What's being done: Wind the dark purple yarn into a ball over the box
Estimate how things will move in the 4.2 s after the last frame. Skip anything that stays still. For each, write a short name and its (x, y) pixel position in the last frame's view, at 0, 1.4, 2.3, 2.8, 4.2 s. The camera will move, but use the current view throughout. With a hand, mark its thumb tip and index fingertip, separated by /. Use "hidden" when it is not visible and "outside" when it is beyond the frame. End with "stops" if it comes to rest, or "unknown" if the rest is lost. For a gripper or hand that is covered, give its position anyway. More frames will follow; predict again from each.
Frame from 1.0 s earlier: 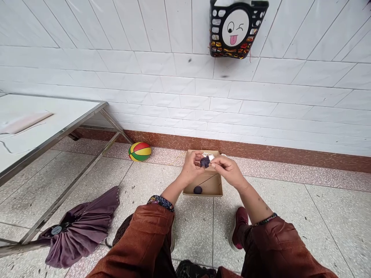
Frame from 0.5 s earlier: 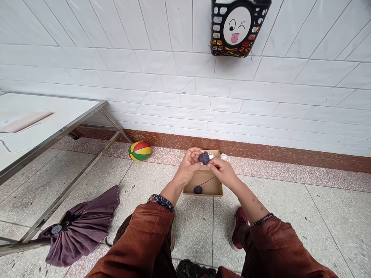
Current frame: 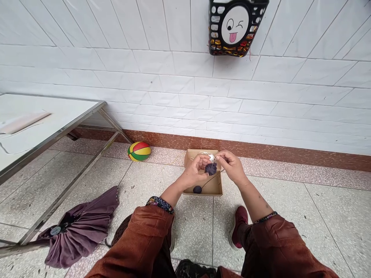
dark purple yarn ball: (211, 168) (200, 156) (202, 159) (205, 166) (203, 162)
left hand: (209, 175)/(209, 160) (201, 161)/(196, 150) (203, 164)/(199, 151) (206, 172)/(205, 158) (204, 168)/(201, 154)
right hand: (216, 158)/(215, 160) (207, 165)/(206, 168) (207, 164)/(206, 167) (209, 165)/(207, 167) (210, 161)/(209, 165)

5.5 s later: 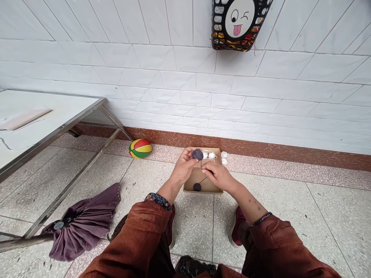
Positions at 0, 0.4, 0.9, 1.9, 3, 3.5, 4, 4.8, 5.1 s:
dark purple yarn ball: (198, 154) (210, 167) (205, 161) (210, 165) (209, 163) (203, 159) (207, 162) (210, 168) (202, 157)
smaller dark purple yarn ball: (197, 187) (197, 186) (197, 186) (201, 180) (197, 179) (193, 177) (194, 177) (192, 177) (191, 177)
left hand: (200, 160)/(196, 150) (210, 173)/(210, 162) (207, 169)/(204, 157) (210, 170)/(209, 160) (209, 170)/(205, 155) (204, 164)/(199, 155) (206, 168)/(202, 155) (209, 176)/(209, 158) (202, 161)/(198, 149)
right hand: (203, 170)/(201, 173) (213, 160)/(210, 162) (209, 164)/(207, 166) (215, 156)/(213, 159) (212, 160)/(209, 163) (204, 169)/(204, 173) (209, 163)/(207, 166) (213, 158)/(213, 161) (204, 168)/(204, 172)

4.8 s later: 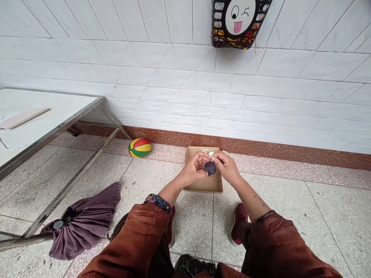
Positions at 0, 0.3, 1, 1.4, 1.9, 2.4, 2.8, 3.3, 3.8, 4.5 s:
dark purple yarn ball: (210, 168) (202, 156) (210, 165) (200, 155) (211, 165) (200, 157) (206, 159) (200, 155) (210, 164) (211, 166)
smaller dark purple yarn ball: (192, 177) (191, 177) (193, 185) (192, 185) (206, 186) (207, 188) (212, 186) stops
left hand: (209, 176)/(208, 158) (202, 160)/(198, 149) (209, 172)/(207, 156) (201, 161)/(195, 148) (210, 173)/(208, 155) (202, 163)/(196, 149) (205, 165)/(202, 150) (201, 160)/(195, 148) (210, 169)/(210, 155) (210, 173)/(210, 154)
right hand: (213, 157)/(212, 161) (203, 167)/(203, 172) (214, 156)/(213, 160) (200, 173)/(200, 176) (214, 157)/(212, 160) (203, 171)/(203, 173) (211, 158)/(211, 162) (205, 171)/(205, 174) (212, 160)/(211, 163) (215, 156)/(214, 160)

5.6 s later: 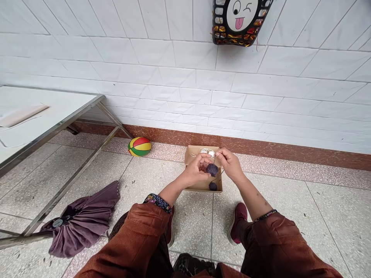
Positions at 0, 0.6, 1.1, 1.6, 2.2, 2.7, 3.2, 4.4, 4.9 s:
dark purple yarn ball: (212, 169) (199, 156) (210, 166) (200, 157) (211, 168) (196, 154) (211, 168) (209, 163) (201, 157)
left hand: (211, 177)/(211, 158) (201, 159)/(199, 153) (211, 173)/(210, 157) (203, 162)/(196, 150) (211, 175)/(212, 156) (199, 157)/(192, 146) (211, 176)/(211, 157) (208, 171)/(206, 155) (204, 163)/(200, 155)
right hand: (217, 153)/(216, 157) (201, 171)/(202, 175) (215, 155)/(215, 159) (202, 171)/(201, 174) (215, 154)/(213, 158) (198, 174)/(200, 178) (219, 151)/(217, 156) (213, 155)/(212, 159) (203, 167)/(203, 172)

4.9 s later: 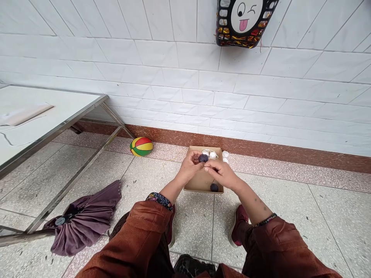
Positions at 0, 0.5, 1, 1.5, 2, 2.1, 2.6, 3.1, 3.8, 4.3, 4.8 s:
dark purple yarn ball: (203, 158) (205, 156) (203, 161) (202, 154) (205, 161) (209, 166) (204, 157) (212, 167) (205, 158) (212, 166) (201, 155)
left hand: (207, 164)/(202, 155) (204, 160)/(202, 151) (206, 165)/(200, 153) (202, 158)/(200, 150) (207, 166)/(205, 158) (211, 172)/(209, 161) (204, 160)/(204, 153) (214, 171)/(212, 160) (206, 160)/(205, 153) (214, 171)/(214, 162) (203, 158)/(202, 150)
right hand: (205, 168)/(206, 173) (211, 159)/(208, 161) (209, 163)/(207, 167) (207, 165)/(206, 168) (212, 161)/(211, 165) (216, 157)/(215, 160) (207, 167)/(204, 167) (216, 156)/(214, 159) (207, 167)/(204, 168) (214, 158)/(214, 161) (208, 165)/(206, 168)

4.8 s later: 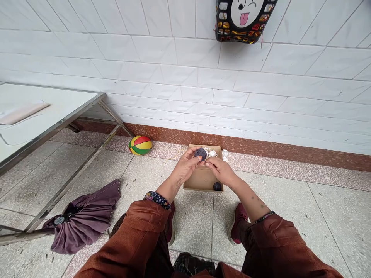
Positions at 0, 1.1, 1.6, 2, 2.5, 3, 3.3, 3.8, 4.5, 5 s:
dark purple yarn ball: (201, 154) (203, 155) (208, 165) (212, 168) (200, 156) (203, 155) (199, 156) (212, 168) (207, 164) (197, 153)
left hand: (202, 157)/(201, 149) (203, 158)/(204, 150) (213, 172)/(208, 160) (212, 176)/(212, 158) (203, 161)/(197, 151) (205, 159)/(200, 149) (202, 158)/(196, 149) (213, 176)/(211, 157) (210, 170)/(204, 154) (200, 157)/(192, 147)
right hand: (207, 164)/(206, 167) (208, 163)/(207, 166) (210, 162)/(209, 166) (219, 153)/(218, 157) (205, 170)/(205, 174) (208, 165)/(207, 168) (205, 171)/(206, 176) (217, 153)/(217, 158) (211, 160)/(210, 164) (200, 174)/(200, 178)

